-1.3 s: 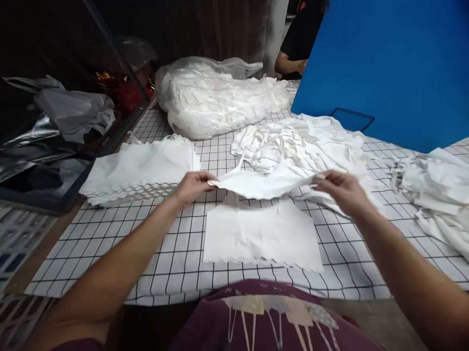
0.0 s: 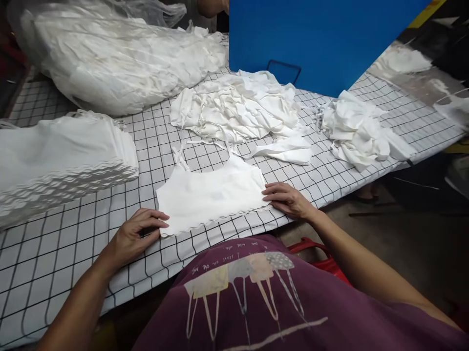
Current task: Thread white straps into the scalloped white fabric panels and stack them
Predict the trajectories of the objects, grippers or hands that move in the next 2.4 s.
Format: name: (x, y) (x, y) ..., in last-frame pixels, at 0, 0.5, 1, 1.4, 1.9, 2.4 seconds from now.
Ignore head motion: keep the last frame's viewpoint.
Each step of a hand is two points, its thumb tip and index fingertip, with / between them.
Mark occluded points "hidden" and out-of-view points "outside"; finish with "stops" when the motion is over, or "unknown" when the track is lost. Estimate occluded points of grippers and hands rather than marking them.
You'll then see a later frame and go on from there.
left hand: (162, 232)/(170, 228) (161, 233)/(170, 230) (185, 218)/(188, 196) (215, 198)/(218, 182) (249, 181)/(250, 168) (250, 182)/(251, 167)
right hand: (271, 203)/(263, 202) (275, 208)/(265, 204) (259, 208)/(249, 191) (261, 199)/(252, 182) (223, 145)/(229, 143) (215, 128)/(224, 132)

